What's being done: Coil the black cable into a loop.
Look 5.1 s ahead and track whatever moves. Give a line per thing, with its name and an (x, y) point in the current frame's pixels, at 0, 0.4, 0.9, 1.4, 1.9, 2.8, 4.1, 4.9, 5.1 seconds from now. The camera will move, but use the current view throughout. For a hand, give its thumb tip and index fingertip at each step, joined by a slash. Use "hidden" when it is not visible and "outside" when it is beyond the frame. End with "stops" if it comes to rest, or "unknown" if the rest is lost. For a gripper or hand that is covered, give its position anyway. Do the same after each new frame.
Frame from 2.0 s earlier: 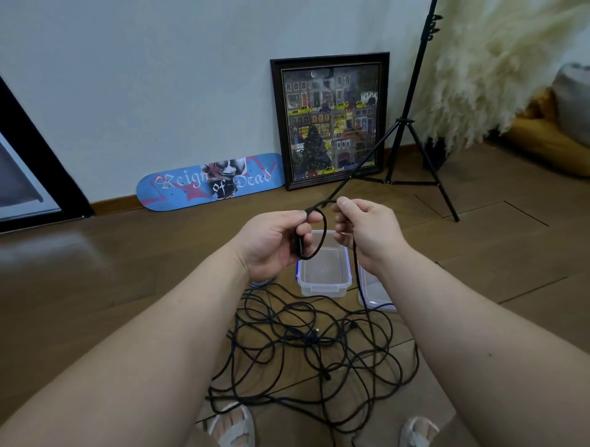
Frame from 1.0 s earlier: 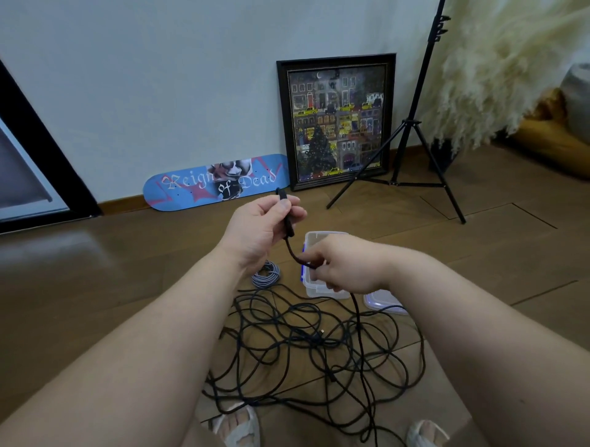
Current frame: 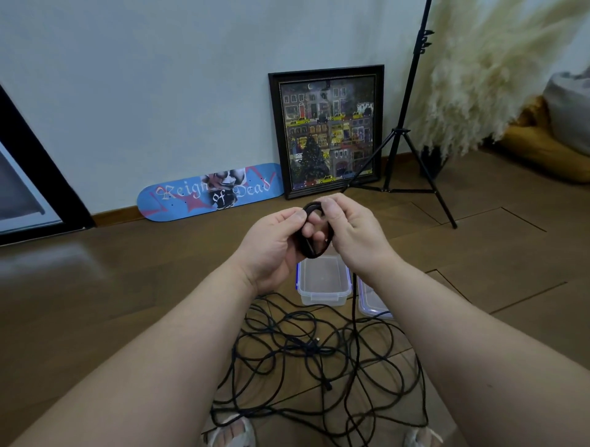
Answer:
long black cable: (315, 251) (321, 247) (334, 225) (333, 234) (305, 214) (311, 233) (309, 237) (311, 243) (314, 228)
left hand: (305, 213)/(319, 222) (323, 223)/(331, 236) (321, 205)/(328, 225) (308, 197)/(326, 189) (267, 188)/(289, 178) (284, 198)/(308, 196) (296, 196)/(309, 176) (296, 199)/(317, 191) (283, 202)/(303, 191)
right hand: (326, 200)/(313, 213) (327, 199)/(317, 224) (335, 184)/(326, 221) (330, 184)/(338, 223) (321, 225)/(318, 212) (300, 208)/(306, 205) (310, 179)/(302, 211) (313, 189)/(306, 226) (310, 202)/(316, 225)

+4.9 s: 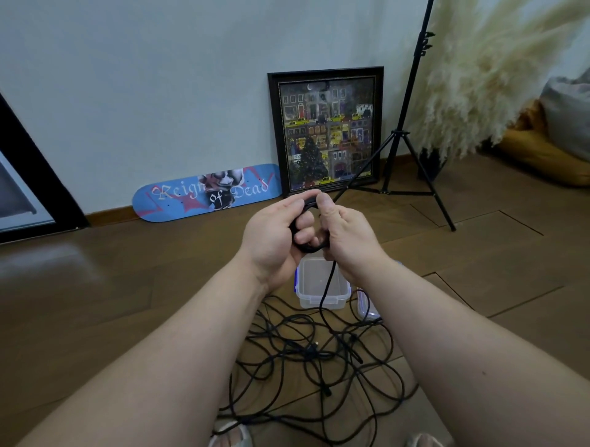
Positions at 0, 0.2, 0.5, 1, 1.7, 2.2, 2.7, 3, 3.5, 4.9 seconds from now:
long black cable: (315, 247) (319, 232) (271, 213) (285, 224) (326, 238) (332, 242) (284, 219) (296, 220) (289, 219) (305, 233)
left hand: (301, 201)/(322, 193) (287, 205)/(308, 193) (236, 198)/(252, 183) (260, 199)/(272, 183) (300, 203)/(321, 199) (304, 208)/(323, 199) (250, 200)/(266, 185) (263, 197)/(279, 184) (256, 199)/(272, 184) (289, 191)/(305, 193)
right hand: (318, 191)/(311, 230) (314, 205)/(321, 228) (362, 229)/(361, 220) (303, 245)/(300, 250) (327, 212)/(325, 209) (330, 203)/(324, 227) (337, 261)/(330, 246) (310, 256)/(311, 226) (298, 257)/(300, 251) (307, 209)/(315, 208)

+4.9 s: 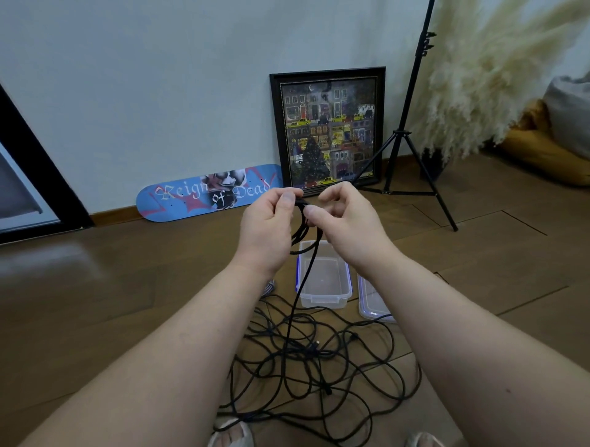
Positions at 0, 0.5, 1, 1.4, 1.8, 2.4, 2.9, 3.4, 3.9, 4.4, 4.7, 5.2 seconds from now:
long black cable: (303, 230) (312, 231) (314, 232) (312, 244) (316, 242) (313, 236) (260, 208) (277, 215) (320, 238) (319, 240) (312, 246) (314, 226)
left hand: (288, 190)/(304, 192) (294, 191)/(309, 190) (300, 195)/(313, 192) (293, 191)/(312, 195) (306, 204)/(322, 191) (291, 194)/(313, 192) (225, 193)/(240, 181) (253, 191)/(271, 185) (300, 197)/(320, 206) (291, 194)/(314, 205) (290, 194)/(311, 202) (284, 194)/(298, 193)
right hand: (306, 207)/(313, 206) (318, 202)/(323, 210) (315, 202)/(323, 213) (313, 198)/(321, 215) (325, 201)/(323, 225) (311, 202)/(310, 222) (324, 243)/(311, 242) (304, 233)/(295, 239) (310, 210)/(317, 210) (314, 200)/(302, 211) (311, 203)/(307, 222) (282, 254)/(304, 178)

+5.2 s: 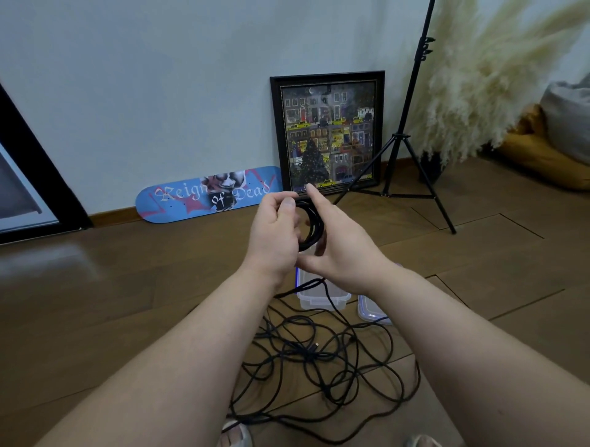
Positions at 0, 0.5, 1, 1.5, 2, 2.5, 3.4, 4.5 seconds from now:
long black cable: (315, 229) (326, 227) (280, 209) (294, 213) (306, 218) (306, 233) (316, 237) (300, 226)
left hand: (286, 196)/(300, 195) (298, 203)/(311, 196) (246, 194)/(258, 184) (262, 196)/(274, 189) (273, 199)/(288, 194) (289, 200)/(303, 202) (309, 206)/(311, 202) (278, 200)/(288, 199)
right hand: (284, 256)/(306, 181) (294, 242)/(316, 179) (333, 241)/(323, 239) (319, 232)/(315, 200) (311, 220)/(314, 217) (305, 224)/(308, 222) (318, 204)/(320, 211) (323, 221)/(310, 208)

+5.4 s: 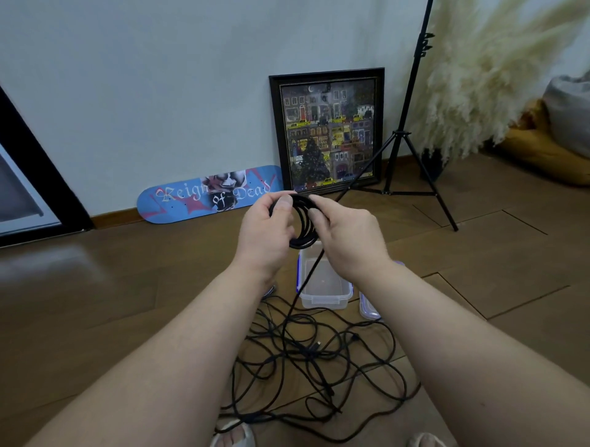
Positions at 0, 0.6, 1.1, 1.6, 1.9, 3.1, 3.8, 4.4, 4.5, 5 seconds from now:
long black cable: (309, 230) (306, 240) (312, 241) (308, 234) (314, 241) (286, 206) (313, 232) (311, 234) (309, 236) (319, 227)
left hand: (284, 196)/(297, 197) (289, 195)/(306, 195) (295, 206)/(311, 192) (287, 199)/(306, 188) (297, 201)/(313, 192) (265, 200)/(279, 182) (286, 195)/(304, 195) (301, 197)/(318, 185) (293, 197)/(310, 189) (291, 194)/(300, 189)
right hand: (311, 206)/(305, 194) (308, 211)/(304, 191) (324, 205)/(310, 186) (318, 208)/(299, 198) (321, 192)/(304, 188) (300, 233)/(274, 228) (311, 203)/(311, 202) (323, 194)/(311, 185) (320, 199)/(310, 186) (287, 251)/(303, 172)

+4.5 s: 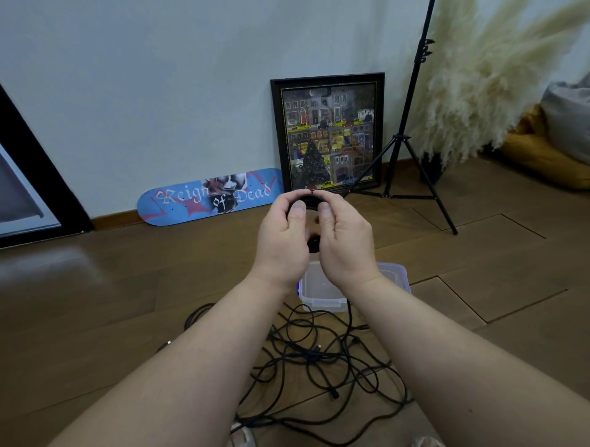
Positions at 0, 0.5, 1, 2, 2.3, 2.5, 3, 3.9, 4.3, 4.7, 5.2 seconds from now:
long black cable: (313, 240) (323, 231) (327, 221) (316, 238) (316, 241) (317, 241) (313, 245) (320, 240) (325, 255) (312, 237) (327, 250)
left hand: (297, 201)/(315, 193) (296, 199)/(305, 194) (302, 205)/(307, 181) (307, 216)/(305, 195) (304, 209)/(307, 201) (296, 205)/(304, 206) (301, 214)/(312, 220) (297, 220)/(311, 211) (318, 235)/(321, 228) (294, 214)/(302, 213) (311, 213)/(332, 199)
right hand: (325, 203)/(314, 190) (292, 255)/(307, 177) (291, 239)/(318, 175) (328, 211)/(313, 191) (328, 214)/(312, 194) (329, 214)/(313, 196) (326, 223)/(304, 207) (318, 212)/(305, 199) (319, 218)/(305, 218) (316, 217)/(308, 195) (327, 217)/(309, 206)

